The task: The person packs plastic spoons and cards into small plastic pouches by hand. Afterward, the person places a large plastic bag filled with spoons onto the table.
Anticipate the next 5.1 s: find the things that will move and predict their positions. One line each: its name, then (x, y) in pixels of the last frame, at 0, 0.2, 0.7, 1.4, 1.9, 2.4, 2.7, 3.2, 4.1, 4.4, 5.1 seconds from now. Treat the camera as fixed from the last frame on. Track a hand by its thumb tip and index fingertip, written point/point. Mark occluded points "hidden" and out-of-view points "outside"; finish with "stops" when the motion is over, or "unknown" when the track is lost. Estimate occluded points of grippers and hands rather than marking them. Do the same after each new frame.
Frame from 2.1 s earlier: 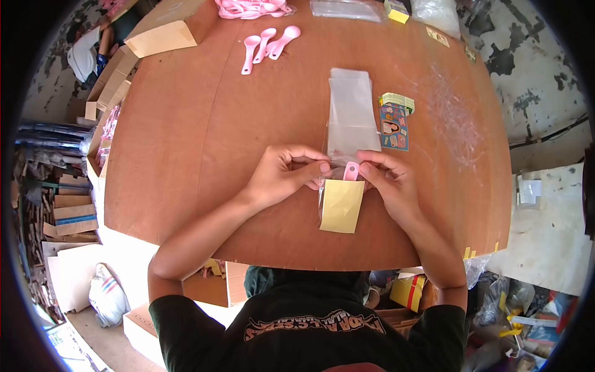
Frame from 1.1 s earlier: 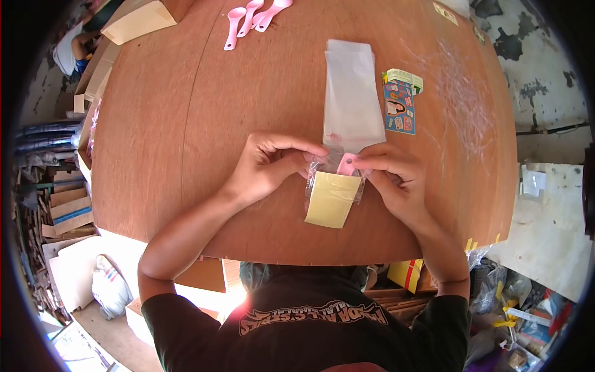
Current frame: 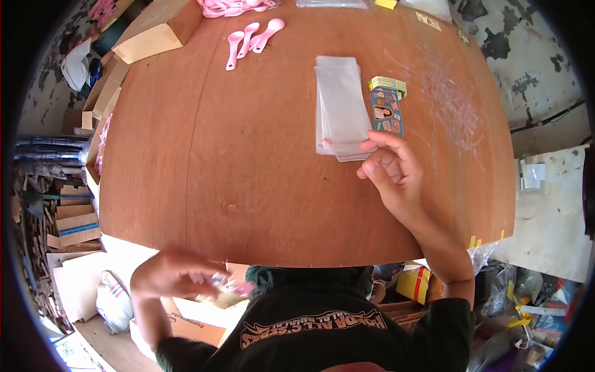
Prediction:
clear pouch packed with card and pink spoon: (226, 291) (202, 289) hidden hidden hidden hidden hidden hidden hidden hidden hidden
clear plastic pouch: hidden hidden hidden hidden hidden (337, 108) (337, 109) (340, 117) (331, 139) (303, 141) (326, 185)
printed card with yellow back: (387, 113) (387, 113) (387, 113) (387, 113) (387, 113) (387, 113) (387, 113) (387, 113) (388, 113) (380, 202) (366, 149)
left hand: (215, 293)/(227, 269) (199, 307)/(188, 269) (280, 261)/(294, 239) (305, 168)/(310, 161) (300, 169)/(311, 159) (312, 138)/(321, 132) (324, 157)/(329, 151) (326, 150)/(331, 145) (319, 128)/(328, 127) (291, 135)/(304, 128) (316, 172)/(325, 165)
right hand: (364, 165)/(370, 129) (370, 150)/(363, 139) (269, 356)/(240, 331) (203, 331)/(194, 321) (217, 288)/(240, 298) (357, 139)/(358, 136) (359, 131)/(358, 129) (352, 168)/(352, 162) (389, 169)/(398, 129) (376, 258)/(384, 221) (400, 156)/(405, 140)

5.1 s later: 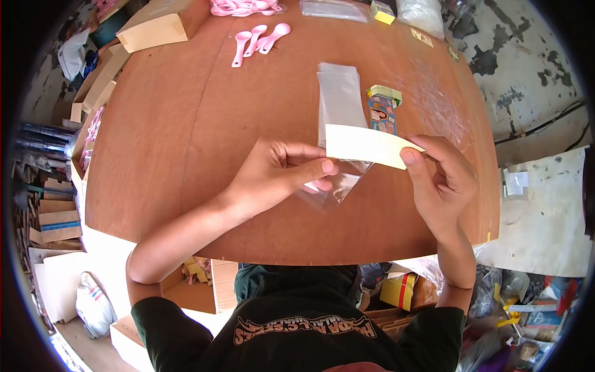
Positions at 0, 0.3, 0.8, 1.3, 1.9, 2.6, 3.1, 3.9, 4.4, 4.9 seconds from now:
clear plastic pouch: (337, 177) (335, 180) (339, 183) (336, 180) (282, 146) (287, 143) (283, 142) (277, 150) (336, 46) (279, 177)
printed card with yellow back: (372, 146) (359, 183) (337, 182) (318, 187) (271, 179) (274, 177) (273, 177) (274, 182) (276, 192) (279, 203)
pink plastic spoon: (275, 37) (275, 37) (275, 37) (275, 37) (275, 37) (277, 38) (315, 34) (289, 134) (338, 59) (290, 178)
left hand: (330, 162)/(334, 159) (339, 182)/(342, 179) (344, 172)/(347, 161) (356, 154)/(362, 141) (300, 158)/(299, 135) (300, 156)/(299, 129) (296, 156)/(292, 131) (299, 164)/(294, 131) (285, 145)/(267, 95) (281, 149)/(276, 109)
right hand: (408, 149)/(412, 135) (383, 165)/(382, 153) (374, 169)/(371, 161) (354, 175)/(343, 165) (297, 49)/(290, 40) (283, 37)/(272, 36) (320, 12)/(327, 6) (295, 110)/(297, 104) (356, 19)/outside (299, 127)/(296, 111)

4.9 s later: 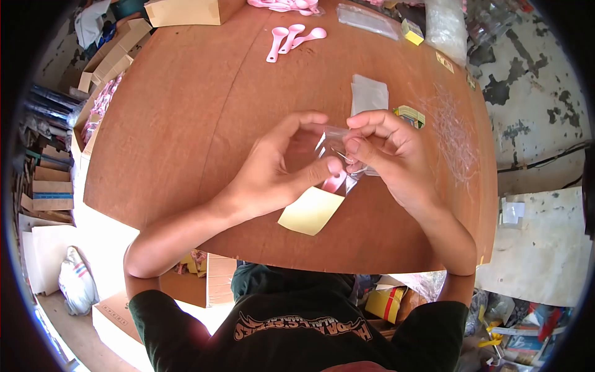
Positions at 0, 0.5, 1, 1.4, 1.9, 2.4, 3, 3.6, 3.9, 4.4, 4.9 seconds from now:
clear plastic pouch: (324, 186) (346, 196) (347, 198) (347, 198) (351, 196) (347, 207) (341, 219) (364, 194) (357, 177) (354, 172) (393, 135)
printed card with yellow back: (311, 209) (330, 205) (332, 207) (332, 207) (335, 211) (328, 221) (322, 233) (347, 212) (341, 201) (339, 196) (384, 159)
pink plastic spoon: (329, 187) (354, 189) (357, 193) (358, 193) (359, 191) (355, 205) (354, 213) (371, 197) (364, 181) (362, 172) (393, 145)
left hand: (336, 161)/(329, 119) outside outside/(421, 361) (369, 368)/(425, 337) (365, 169)/(365, 154) (359, 181)/(368, 160) (349, 192)/(375, 174) (364, 173)/(371, 141) (353, 153)/(353, 123) (351, 145)/(349, 121) (350, 149)/(331, 97)
right hand: (352, 142)/(349, 124) (382, 157)/(379, 141) (384, 164)/(382, 148) (385, 165)/(383, 148) (385, 163)/(391, 144) (384, 169)/(391, 155) (388, 177)/(393, 179) (491, 159)/(484, 157) (486, 135)/(481, 131) (454, 142)/(450, 132) (418, 127)/(416, 119)

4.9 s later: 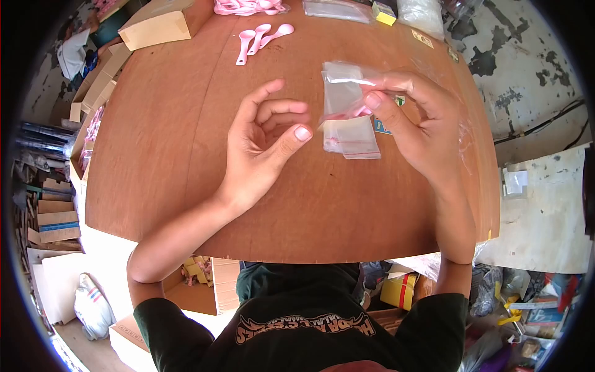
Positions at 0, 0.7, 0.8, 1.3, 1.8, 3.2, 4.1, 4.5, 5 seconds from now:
clear plastic pouch: (346, 106) (339, 161) (339, 161) (342, 166) (337, 166) (328, 179) (328, 177) (304, 238) hidden
printed card with yellow back: (341, 133) (333, 188) (334, 187) (336, 190) (332, 188) (324, 188) (325, 184) (296, 242) hidden
pink plastic spoon: (347, 115) (352, 165) (351, 161) (352, 164) (350, 162) (344, 162) (345, 158) (327, 228) hidden
left hand: (308, 130)/(285, 83) (340, 192)/(339, 176) (341, 191)/(341, 174) (320, 146)/(326, 137) (316, 144)/(322, 139) (316, 151)/(322, 146) (321, 179)/(329, 144) (292, 240)/(311, 215) (239, 307)/(242, 284)
right hand: (372, 92)/(369, 84) (400, 115)/(388, 98) (380, 141)/(370, 125) (365, 150)/(357, 147) (364, 150)/(356, 140) (350, 171)/(350, 155) (345, 176)/(350, 150) (358, 171)/(362, 144) (372, 140)/(372, 131)

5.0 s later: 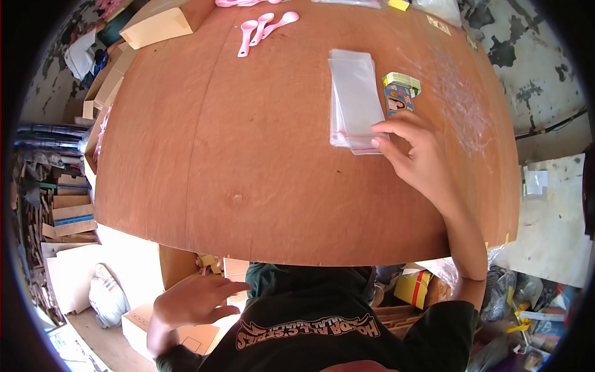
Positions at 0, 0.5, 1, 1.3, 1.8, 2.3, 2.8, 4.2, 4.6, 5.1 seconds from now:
clear plastic pouch: (356, 100) (356, 99) (358, 104) (339, 158) (295, 117) (310, 167) (303, 175) (335, 175) (290, 159) (279, 159)
printed card with yellow back: (400, 104) (400, 104) (400, 104) (400, 104) (376, 238) (415, 194) (361, 141) (320, 191) (281, 180) (276, 181)
left hand: (238, 307)/(243, 284) (341, 154)/(350, 148) (336, 147)/(346, 135) (337, 171)/(332, 172) (289, 91)/(304, 86) (327, 148)/(332, 142) (329, 155)/(333, 148) (362, 180)/(368, 143) (310, 164)/(319, 138) (302, 164)/(313, 138)
right hand: (382, 135)/(381, 125) (376, 125)/(374, 126) (388, 145)/(391, 140) (383, 159)/(386, 144) (383, 278)/(386, 253) (456, 206)/(469, 197) (404, 128)/(406, 119) (374, 161)/(361, 152) (294, 39)/(290, 32) (271, 36)/(270, 30)

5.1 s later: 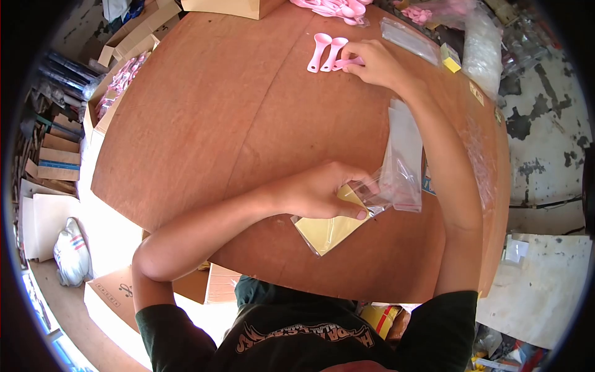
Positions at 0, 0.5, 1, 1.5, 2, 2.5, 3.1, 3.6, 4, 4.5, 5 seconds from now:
clear plastic pouch: (348, 206) (354, 206) (360, 213) (362, 213) (481, 155) (380, 244) (357, 264) (367, 269) (386, 244) (383, 234) (382, 231)
printed card with yellow back: (332, 221) (337, 224) (343, 232) (350, 233) (462, 151) (366, 270) (346, 286) (349, 289) (378, 275) (374, 265) (376, 260)
pink plastic spoon: (353, 61) (426, 96) (424, 165) (392, 186) (486, 146) (366, 228) (353, 248) (358, 254) (368, 238) (365, 226) (370, 220)
left hand: (366, 217)/(375, 191) (367, 217)/(375, 193) (372, 226)/(378, 197) (381, 224)/(383, 187) (383, 212)/(387, 153) (382, 201)/(392, 183) (373, 229)/(389, 216) (372, 240)/(397, 229) (385, 216)/(399, 191) (386, 201)/(395, 174) (378, 212)/(385, 201)
right hand: (348, 65)/(349, 58) (434, 91)/(440, 79) (450, 158)/(453, 142) (411, 176)/(420, 163) (524, 155)/(523, 141) (426, 215)/(413, 200) (392, 225)/(400, 222) (421, 224)/(421, 225) (505, 176)/(501, 173) (432, 225)/(421, 211) (408, 221)/(403, 215)

